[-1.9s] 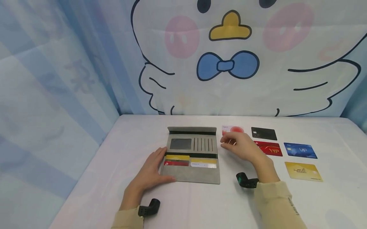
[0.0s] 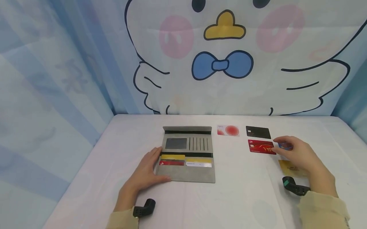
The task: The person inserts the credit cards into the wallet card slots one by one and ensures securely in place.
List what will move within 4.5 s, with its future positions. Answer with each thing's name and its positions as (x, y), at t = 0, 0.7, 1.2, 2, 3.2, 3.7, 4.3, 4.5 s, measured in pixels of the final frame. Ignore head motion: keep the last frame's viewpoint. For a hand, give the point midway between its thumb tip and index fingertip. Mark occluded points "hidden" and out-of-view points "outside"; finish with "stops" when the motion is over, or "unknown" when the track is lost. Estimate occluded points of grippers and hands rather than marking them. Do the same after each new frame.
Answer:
gold card: (294, 169) (296, 169) (298, 164) (299, 165) (276, 159) (250, 151) (229, 148) (222, 147)
right hand: (271, 145) (288, 163) (291, 163) (294, 162) (274, 150) (249, 143) (229, 140) (223, 140)

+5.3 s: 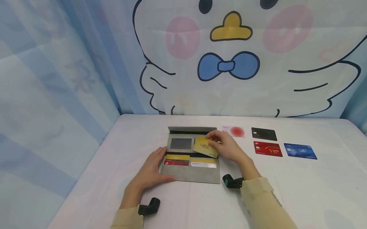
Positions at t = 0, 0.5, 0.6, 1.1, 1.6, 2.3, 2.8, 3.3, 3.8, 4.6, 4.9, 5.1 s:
gold card: (206, 147) (205, 149) (204, 150) (204, 153) (204, 155) (204, 155) (204, 155) (204, 155) (204, 155) (203, 157) stops
right hand: (208, 140) (206, 143) (206, 144) (206, 146) (204, 147) (204, 149) (204, 150) (204, 150) (204, 149) (202, 152) stops

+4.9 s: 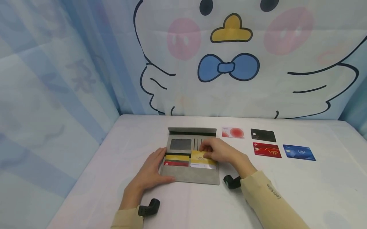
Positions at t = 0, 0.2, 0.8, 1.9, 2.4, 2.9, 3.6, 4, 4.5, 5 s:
right hand: (202, 153) (202, 154) (202, 155) (203, 156) (203, 157) (203, 156) (212, 148) (222, 143) (238, 140) (250, 141)

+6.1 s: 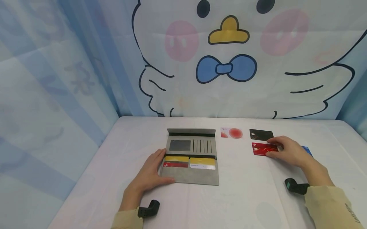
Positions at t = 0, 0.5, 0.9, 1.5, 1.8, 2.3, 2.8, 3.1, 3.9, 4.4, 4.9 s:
red VIP card: (265, 149) (266, 150) (266, 150) (266, 149) (264, 150) (260, 152) (256, 150) (250, 149) (233, 147) (222, 145) (213, 144)
right hand: (266, 147) (267, 149) (267, 148) (267, 148) (266, 148) (263, 149) (260, 148) (254, 146) (240, 144) (229, 142) (218, 142)

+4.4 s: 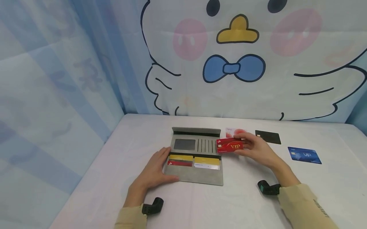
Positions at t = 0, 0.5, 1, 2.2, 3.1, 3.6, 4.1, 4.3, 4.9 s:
red VIP card: (229, 145) (219, 144) (211, 144) (206, 146) (201, 145) (194, 144) stops
right hand: (234, 143) (223, 142) (215, 142) (212, 145) (209, 145) (203, 145) stops

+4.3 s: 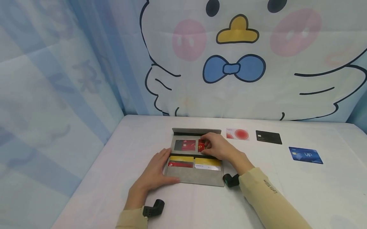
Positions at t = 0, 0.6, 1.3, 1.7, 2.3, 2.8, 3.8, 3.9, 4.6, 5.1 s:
right hand: (202, 145) (202, 145) (208, 143) (216, 140) (227, 136) (235, 134) (244, 133) stops

